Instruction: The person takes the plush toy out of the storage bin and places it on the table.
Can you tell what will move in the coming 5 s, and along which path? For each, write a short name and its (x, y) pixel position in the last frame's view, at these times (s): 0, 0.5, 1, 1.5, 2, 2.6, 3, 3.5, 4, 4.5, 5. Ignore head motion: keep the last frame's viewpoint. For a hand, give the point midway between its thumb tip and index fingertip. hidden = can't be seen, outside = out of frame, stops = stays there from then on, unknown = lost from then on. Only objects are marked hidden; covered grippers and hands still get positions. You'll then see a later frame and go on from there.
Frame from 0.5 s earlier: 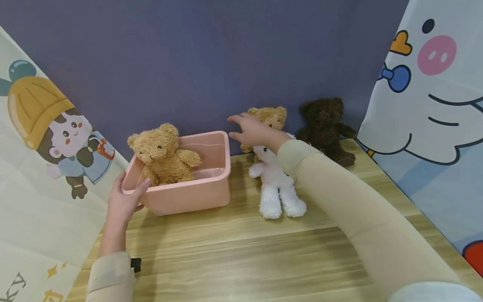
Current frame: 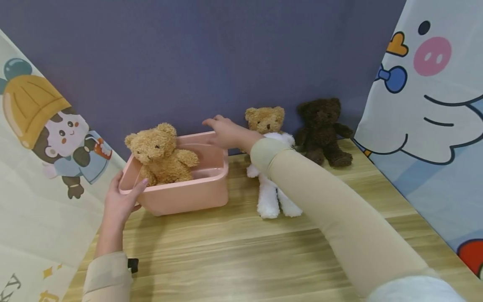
large tan teddy bear: (161, 158) (161, 158) (161, 158) (157, 162) (160, 167) (161, 163) (158, 160) (161, 157) (177, 154) (194, 148) (217, 143)
right hand: (204, 132) (181, 138) (157, 141) (143, 144) (154, 156) (156, 152) (153, 144) (167, 142) (198, 143) (223, 137) (258, 138)

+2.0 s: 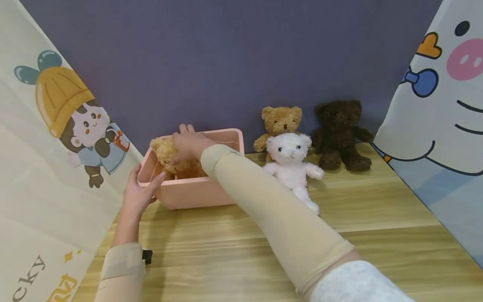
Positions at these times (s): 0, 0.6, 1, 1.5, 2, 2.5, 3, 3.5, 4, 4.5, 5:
large tan teddy bear: (176, 162) (178, 159) (175, 156) (179, 152) (195, 151) (213, 146) (236, 141) (264, 144) (301, 150) (335, 160) (366, 159)
right hand: (171, 151) (174, 148) (172, 140) (186, 138) (218, 141) (243, 136) (279, 138) (315, 140) (357, 146) (381, 149) (407, 141)

